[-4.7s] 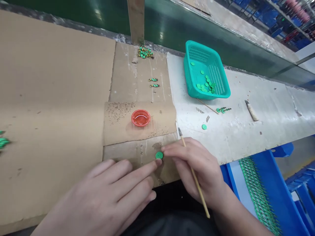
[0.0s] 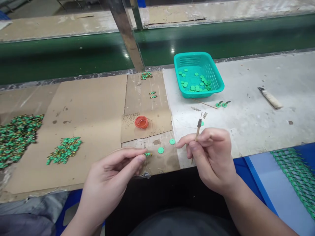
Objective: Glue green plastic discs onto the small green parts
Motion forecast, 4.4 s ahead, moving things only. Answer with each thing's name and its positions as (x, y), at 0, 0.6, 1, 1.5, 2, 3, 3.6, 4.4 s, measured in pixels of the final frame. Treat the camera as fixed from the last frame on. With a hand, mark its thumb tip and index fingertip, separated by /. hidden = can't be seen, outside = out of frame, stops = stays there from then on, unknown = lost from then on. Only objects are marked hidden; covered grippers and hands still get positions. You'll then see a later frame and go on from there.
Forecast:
wooden stick with needle tip: (198, 132) (194, 140) (196, 139) (195, 141) (193, 143) (174, 126) (177, 127) (167, 125)
small green and gold figure: (148, 155) (159, 149) (159, 148) (160, 148) (161, 148) hidden hidden hidden
left hand: (149, 155)/(147, 153) (152, 150)/(158, 148) (153, 150)/(158, 149) (154, 154)/(162, 149) (155, 153)/(161, 151) (160, 149)/(162, 151) stops
right hand: (192, 145)/(194, 143) (183, 146)/(179, 145) (185, 144)/(180, 145) (185, 147)/(180, 147) (185, 149)/(180, 150) (166, 149)/(164, 156) (167, 149)/(162, 154) (165, 147)/(170, 159)

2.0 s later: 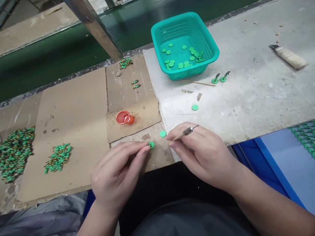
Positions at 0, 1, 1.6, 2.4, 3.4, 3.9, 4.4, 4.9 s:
wooden stick with needle tip: (181, 135) (155, 117) (158, 118) (143, 117) (158, 114) (141, 122) (212, 102) (198, 118)
left hand: (144, 150)/(148, 148) (147, 146)/(151, 147) (148, 147)/(150, 149) (148, 147)/(151, 149) (147, 148)/(155, 147) stops
right hand: (171, 143)/(165, 146) (151, 145)/(149, 154) (151, 145)/(147, 152) (148, 144)/(154, 158) (150, 143)/(153, 151) (146, 146)/(151, 158) (166, 132)/(171, 141) (167, 138)/(164, 143)

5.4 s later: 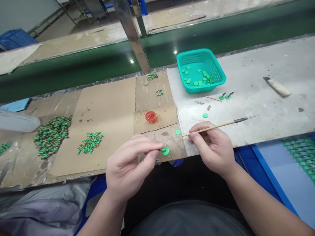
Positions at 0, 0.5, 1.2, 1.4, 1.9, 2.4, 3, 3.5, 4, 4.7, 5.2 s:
wooden stick with needle tip: (219, 126) (215, 128) (214, 128) (213, 127) (196, 124) (183, 124) (180, 119) (172, 121) (180, 117) (172, 122) (162, 126)
green plastic disc: (166, 151) (164, 173) (163, 180) (165, 162) (164, 145) stops
small green and gold figure: (162, 150) (158, 171) (157, 175) (160, 160) (162, 144) stops
left hand: (153, 148)/(164, 147) (149, 164)/(157, 171) (148, 168)/(154, 174) (152, 155)/(158, 159) (160, 147)/(167, 144) (156, 144)/(159, 144) (161, 146)/(164, 146) (160, 146)/(161, 148) stops
right hand: (191, 134)/(190, 135) (191, 134)/(189, 136) (191, 134)/(189, 137) (191, 135)/(189, 138) (181, 139)/(179, 140) (172, 139)/(169, 143) (166, 139)/(169, 146) (162, 140)/(165, 147) (165, 138)/(168, 145) (160, 141)/(166, 147) (159, 141)/(165, 150)

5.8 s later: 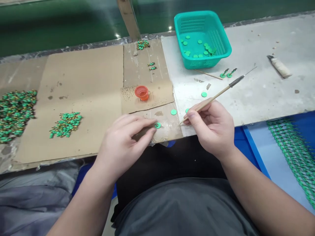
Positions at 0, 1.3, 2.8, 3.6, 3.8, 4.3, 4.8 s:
wooden stick with needle tip: (217, 96) (205, 105) (270, 108) (270, 111) (238, 111) (221, 115) (206, 130)
green plastic disc: (158, 125) (171, 137) (233, 67) (232, 75) stops
small green and gold figure: (156, 125) (162, 127) (230, 68) (236, 71) stops
left hand: (152, 127)/(157, 124) (169, 106)/(162, 117) (238, 69)/(228, 72) (256, 129)/(236, 142) (225, 133)/(214, 151) (206, 141)/(206, 151) (194, 148)/(195, 160)
right hand: (189, 112)/(194, 118) (191, 110)/(189, 122) (263, 106)/(248, 117) (254, 116)/(248, 130) (241, 123)/(246, 114) (204, 107)/(205, 122) (188, 113)/(195, 134)

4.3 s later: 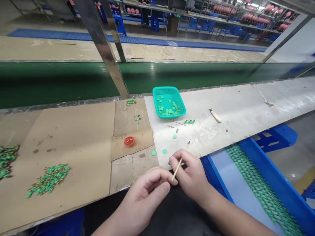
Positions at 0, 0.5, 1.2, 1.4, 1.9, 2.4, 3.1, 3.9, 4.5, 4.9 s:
wooden stick with needle tip: (180, 162) (174, 172) (154, 158) (160, 150) (146, 128) (142, 137) (141, 137) (155, 152) (165, 149) (165, 156)
green plastic disc: (154, 153) (154, 153) (147, 158) stops
left hand: (170, 182)/(174, 187) (166, 187)/(167, 195) (112, 195)/(115, 202) (124, 175)/(128, 176) (141, 171)/(147, 165) (146, 176)/(148, 167) (149, 178)/(148, 167) (145, 177)/(149, 165) stops
right hand: (172, 157)/(174, 166) (164, 160)/(169, 175) (145, 159)/(147, 164) (156, 146)/(146, 147) (138, 129)/(133, 130) (130, 141)/(129, 145) (129, 142)/(130, 147) (149, 150)/(144, 151) (153, 149)/(150, 150) (154, 154)/(150, 154)

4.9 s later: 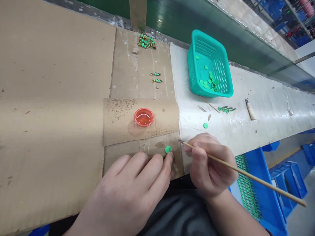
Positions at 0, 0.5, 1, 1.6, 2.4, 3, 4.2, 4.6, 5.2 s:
wooden stick with needle tip: (239, 170) (228, 187) (227, 185) (231, 177) (219, 142) (240, 140) (195, 116) (225, 156) (234, 175)
left hand: (163, 173)/(169, 160) (163, 176)/(168, 162) (160, 176)/(168, 163) (160, 176)/(170, 160) (161, 174)/(169, 161) (161, 174)/(170, 159) (161, 175)/(166, 166) (159, 176)/(168, 162) (160, 177)/(169, 162)
right hand: (194, 151)/(192, 151) (188, 165)/(183, 163) (188, 163)/(182, 162) (189, 161)/(185, 160) (177, 149)/(181, 153) (206, 141)/(199, 140) (151, 118)/(149, 128) (183, 139)/(176, 141) (185, 154)/(182, 158)

